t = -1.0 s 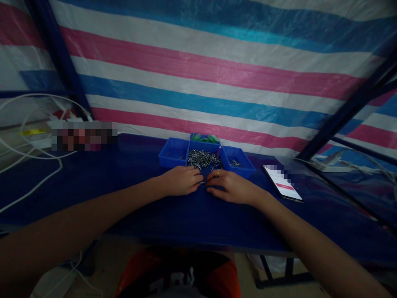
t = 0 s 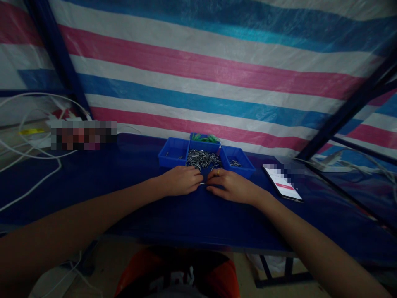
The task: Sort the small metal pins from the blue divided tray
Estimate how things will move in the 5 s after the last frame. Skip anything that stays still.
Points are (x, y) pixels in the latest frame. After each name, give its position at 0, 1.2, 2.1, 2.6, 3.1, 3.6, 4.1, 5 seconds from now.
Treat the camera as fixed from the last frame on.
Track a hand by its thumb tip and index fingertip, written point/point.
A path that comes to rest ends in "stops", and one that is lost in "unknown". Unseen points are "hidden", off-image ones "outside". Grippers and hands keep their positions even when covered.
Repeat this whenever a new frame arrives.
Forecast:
right hand: (209, 190)/(205, 188) (209, 189)/(206, 188) (211, 181)/(208, 181) (210, 182)/(212, 187) (208, 185)/(209, 189) (208, 187)/(205, 185) (209, 184)/(208, 187) (211, 182)/(211, 184)

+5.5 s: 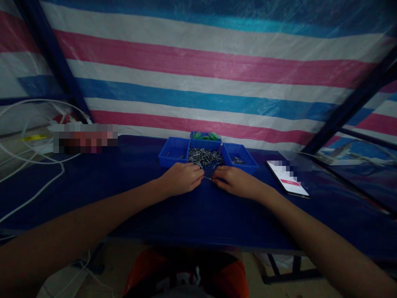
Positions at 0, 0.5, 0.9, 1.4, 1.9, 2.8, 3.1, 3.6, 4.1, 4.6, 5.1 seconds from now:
left hand: (201, 178)/(198, 178) (201, 179)/(197, 179) (202, 180)/(198, 180) (202, 181)/(198, 181) (202, 181)/(198, 181) (203, 180)/(199, 180) (206, 184)/(204, 183) (200, 178)/(197, 178) (201, 182)/(198, 182) (201, 181)/(198, 181) (206, 185)/(204, 183)

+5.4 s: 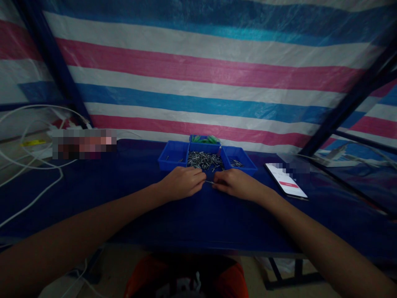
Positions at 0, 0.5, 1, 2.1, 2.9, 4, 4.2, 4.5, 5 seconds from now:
left hand: (203, 183)/(201, 182) (201, 186)/(199, 186) (198, 182)/(195, 179) (196, 182)/(198, 183) (202, 188)/(203, 187) (207, 190)/(207, 188) (204, 190)/(204, 189) (205, 188)/(202, 186) (207, 188)/(202, 187)
right hand: (215, 186)/(217, 187) (213, 184)/(209, 184) (236, 153)/(235, 153) (214, 186)/(209, 185) (209, 189)/(207, 188) (210, 189)/(212, 192) (211, 189)/(211, 191) (208, 189)/(208, 192) (207, 189)/(208, 192)

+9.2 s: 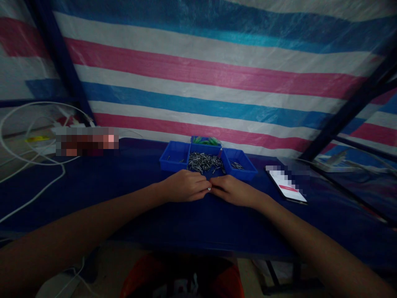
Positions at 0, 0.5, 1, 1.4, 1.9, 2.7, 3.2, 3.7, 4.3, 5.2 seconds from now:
small metal pin: (209, 190) (210, 188) (209, 187) (208, 184) (206, 188) (208, 184) (210, 184) (209, 184) (207, 180) hidden
left hand: (207, 191)/(204, 189) (207, 191)/(205, 188) (207, 191)/(206, 187) (203, 188)/(200, 185) (204, 192)/(201, 192) (206, 186)/(206, 184) (208, 187)/(208, 185) (207, 187)/(207, 185) (201, 185)/(198, 184) (184, 157)/(181, 159)
right hand: (210, 191)/(212, 195) (209, 190)/(212, 195) (209, 190)/(211, 194) (212, 185)/(211, 187) (210, 189)/(209, 191) (212, 187)/(211, 191) (212, 188)/(211, 192) (211, 188)/(211, 192) (211, 184)/(210, 184) (211, 186)/(207, 182)

